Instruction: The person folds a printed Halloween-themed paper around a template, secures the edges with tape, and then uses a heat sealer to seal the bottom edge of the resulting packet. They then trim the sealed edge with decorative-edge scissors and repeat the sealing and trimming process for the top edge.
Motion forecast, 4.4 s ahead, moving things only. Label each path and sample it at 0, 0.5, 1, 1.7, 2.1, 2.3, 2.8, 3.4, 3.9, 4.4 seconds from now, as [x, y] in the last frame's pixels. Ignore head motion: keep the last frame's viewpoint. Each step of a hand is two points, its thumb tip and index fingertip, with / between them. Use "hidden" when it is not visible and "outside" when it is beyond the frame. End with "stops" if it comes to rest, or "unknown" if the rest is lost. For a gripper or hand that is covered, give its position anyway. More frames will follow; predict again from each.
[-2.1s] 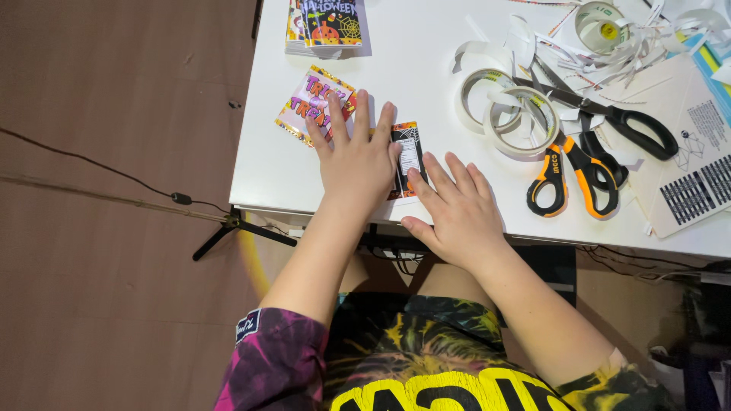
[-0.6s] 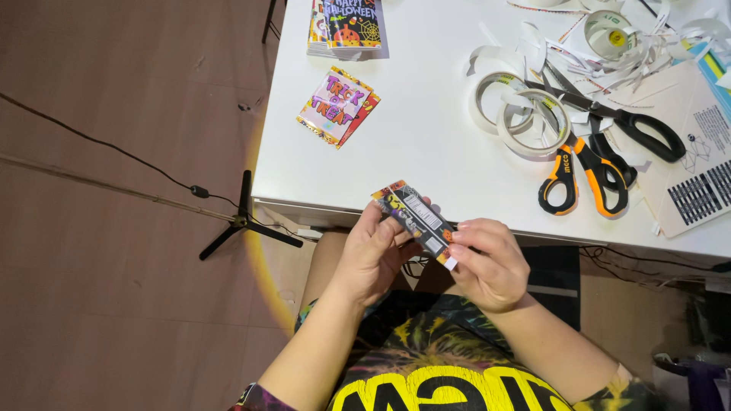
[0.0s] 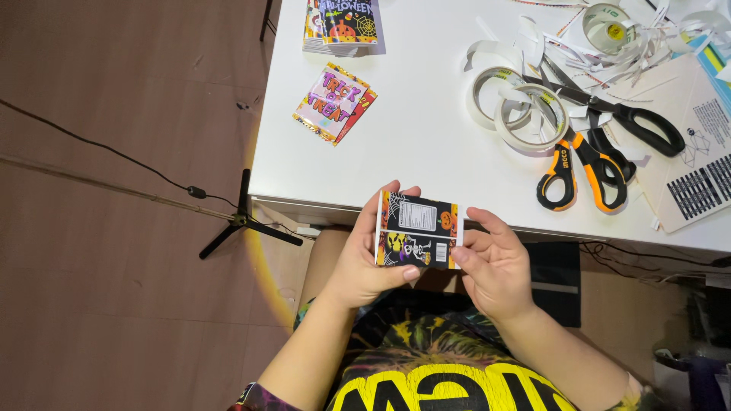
black Spooky Halloween paper packet: [419, 232] [420, 246] [441, 260] [430, 252] [436, 233] [440, 220] [409, 184] [366, 133] [366, 131] [285, 101]
maroon hand-held crimper sealer: hidden hidden hidden hidden hidden hidden outside outside outside [398, 92]
left hand: [420, 275]/[395, 186] [425, 293]/[405, 204] [443, 320]/[444, 231] [432, 298]/[433, 196] [430, 278]/[424, 180] [411, 235]/[414, 203] [388, 192]/[387, 185] [349, 138]/[337, 110] [349, 138]/[336, 112] [287, 118]/[293, 114]
right hand: [453, 253]/[469, 207] [455, 249]/[454, 212] [454, 265]/[448, 254] [463, 246]/[458, 256] [460, 232]/[460, 242] [461, 208]/[459, 209] [425, 160]/[425, 133] outside outside [443, 156]/[443, 111]

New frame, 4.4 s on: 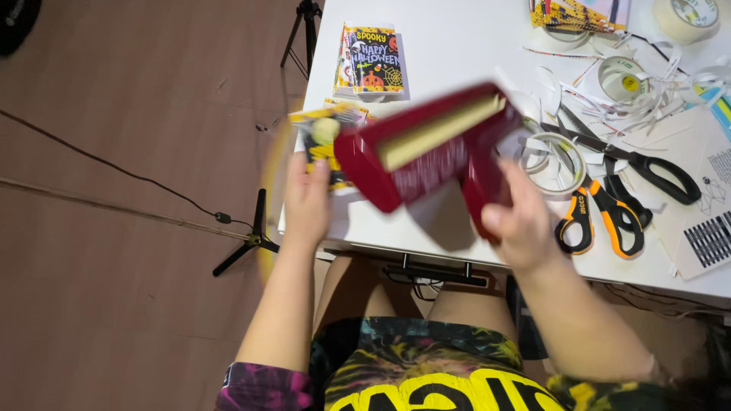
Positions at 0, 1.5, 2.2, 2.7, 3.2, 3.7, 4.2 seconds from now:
black Spooky Halloween paper packet: [321, 145] [372, 168] [442, 154] [430, 156] [428, 160] [430, 155] [443, 174]
maroon hand-held crimper sealer: [432, 146] [443, 190] [426, 196] [424, 196] [426, 193] [426, 193] [426, 213]
left hand: [323, 161]/[327, 155] [374, 193]/[336, 166] [403, 227]/[361, 151] [403, 225]/[360, 151] [416, 199]/[383, 140] [408, 172]/[408, 153] [414, 182]/[418, 162]
right hand: [474, 207]/[472, 162] [459, 236]/[462, 217] [451, 162]/[445, 143] [442, 164]/[438, 159] [441, 166]/[435, 159] [505, 190]/[503, 174] [504, 252]/[521, 227]

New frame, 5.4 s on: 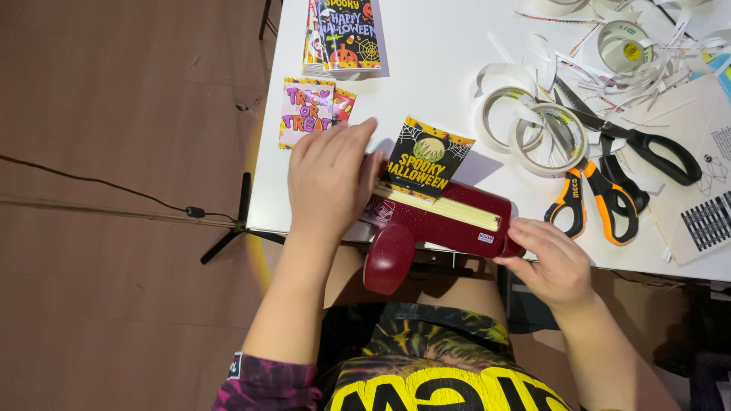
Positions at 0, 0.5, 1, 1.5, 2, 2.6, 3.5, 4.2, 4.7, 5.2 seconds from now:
black Spooky Halloween paper packet: [424, 161] [431, 166] [434, 165] [425, 177] [420, 184] [424, 175] [427, 156] [429, 159] [434, 142] [433, 151]
maroon hand-held crimper sealer: [409, 212] [414, 217] [416, 222] [415, 225] [413, 220] [412, 218] [412, 215] [421, 205] [425, 210] [428, 221]
left hand: [383, 152]/[376, 121] [390, 167]/[376, 149] [386, 162]/[377, 155] [377, 164]/[373, 155] [371, 161]/[369, 152] [365, 154]/[368, 151] [366, 151]/[367, 150] [372, 140]/[378, 141] [376, 141]/[377, 141] [378, 170]/[388, 133]
right hand: [497, 257]/[508, 230] [495, 287]/[514, 236] [504, 294]/[518, 247] [522, 268]/[525, 248] [520, 247]/[522, 235] [526, 234]/[523, 216] [516, 237]/[518, 215] [525, 229]/[531, 203] [525, 220]/[527, 222] [527, 228]/[525, 227]

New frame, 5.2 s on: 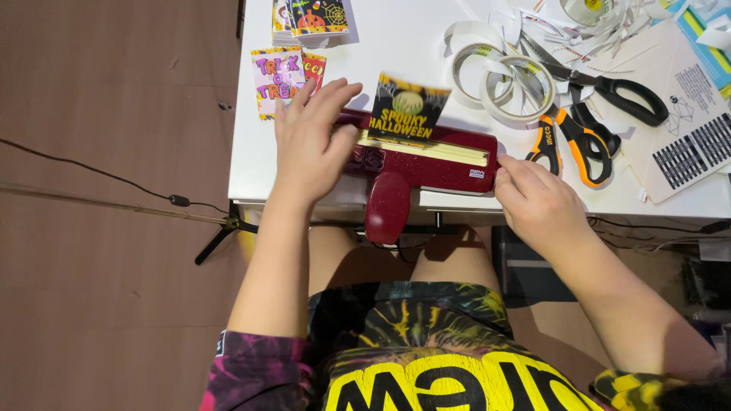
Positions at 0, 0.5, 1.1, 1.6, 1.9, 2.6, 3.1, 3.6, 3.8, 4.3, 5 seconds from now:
black Spooky Halloween paper packet: [407, 111] [422, 98] [432, 192] [431, 133] [440, 131] [434, 109] [414, 117] [415, 125] [414, 122] [414, 118] [418, 127]
maroon hand-held crimper sealer: [397, 156] [382, 160] [382, 160] [382, 160] [382, 160] [382, 160] [382, 154] [389, 155] [392, 157] [394, 153] [395, 152]
left hand: [352, 128]/[359, 91] [379, 118]/[382, 96] [420, 154]/[404, 88] [416, 170]/[410, 151] [406, 180]/[405, 171] [360, 139]/[361, 120] [319, 141]/[324, 131] [368, 140]/[368, 112] [377, 132]/[384, 119] [372, 136]/[379, 118] [376, 150]/[378, 136]
right hand: [504, 177]/[502, 176] [509, 181]/[503, 160] [459, 191]/[457, 163] [452, 170]/[466, 143] [454, 174]/[477, 138] [436, 144]/[455, 91] [431, 142]/[437, 110] [425, 146]/[431, 131] [425, 146]/[434, 128] [434, 135]/[441, 123] [431, 145]/[438, 129]

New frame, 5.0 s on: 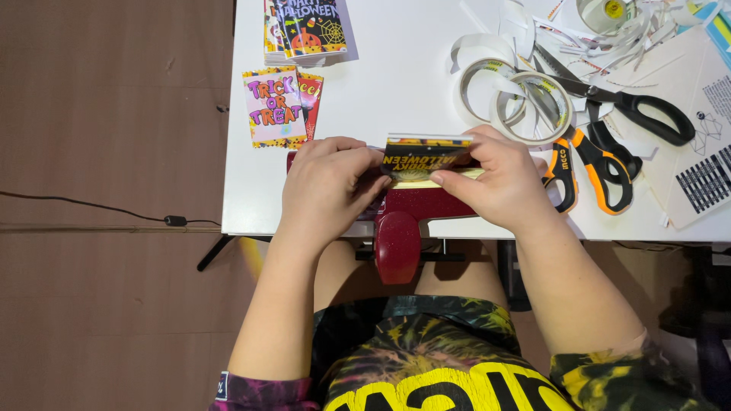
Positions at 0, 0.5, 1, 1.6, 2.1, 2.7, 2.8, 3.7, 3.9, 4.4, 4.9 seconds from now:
black Spooky Halloween paper packet: [424, 155] [429, 165] [427, 144] [434, 143] [426, 153] [431, 154] [430, 150] [429, 153] [432, 152] [432, 149] [427, 178]
maroon hand-held crimper sealer: [400, 194] [397, 196] [395, 197] [391, 199] [383, 193] [391, 192] [393, 192] [397, 190] [399, 192] [398, 195] [387, 202]
left hand: [379, 181]/[381, 166] [380, 178]/[376, 168] [378, 174]/[373, 165] [383, 172]/[380, 147] [319, 137]/[331, 116] [341, 140]/[349, 118] [345, 140]/[352, 120] [389, 166]/[392, 159] [390, 165]/[393, 157] [393, 169]/[391, 153] [366, 156]/[351, 151]
right hand: [438, 173]/[445, 157] [443, 169]/[442, 157] [439, 170]/[446, 155] [444, 160]/[449, 147] [442, 163]/[445, 152] [443, 166]/[442, 154] [445, 167]/[443, 155] [504, 208]/[514, 184] [496, 226]/[507, 197] [505, 227]/[511, 209] [490, 242]/[506, 204]

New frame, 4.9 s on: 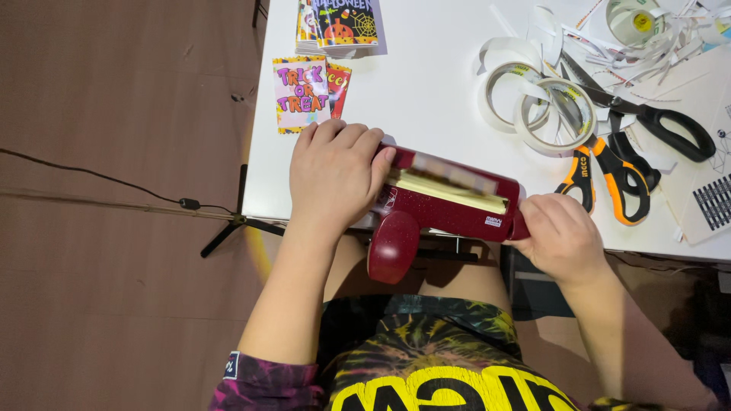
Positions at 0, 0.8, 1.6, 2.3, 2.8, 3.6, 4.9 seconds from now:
black Spooky Halloween paper packet: [448, 175] [445, 154] [438, 153] [440, 149] [444, 143] [440, 140] [437, 113]
maroon hand-held crimper sealer: [411, 194] [410, 199] [408, 196] [408, 192] [406, 192] [408, 183] [425, 157]
left hand: [392, 148]/[376, 143] [380, 137]/[376, 144] [374, 134]/[375, 133] [375, 129]/[372, 136] [372, 129]/[371, 138] [372, 123]/[371, 129] [429, 96]/[392, 99]
right hand: [505, 243]/[523, 207] [516, 248]/[530, 234] [518, 227]/[526, 226] [523, 228]/[521, 213] [502, 241]/[513, 209] [518, 225]/[517, 190] [604, 164]/[596, 143]

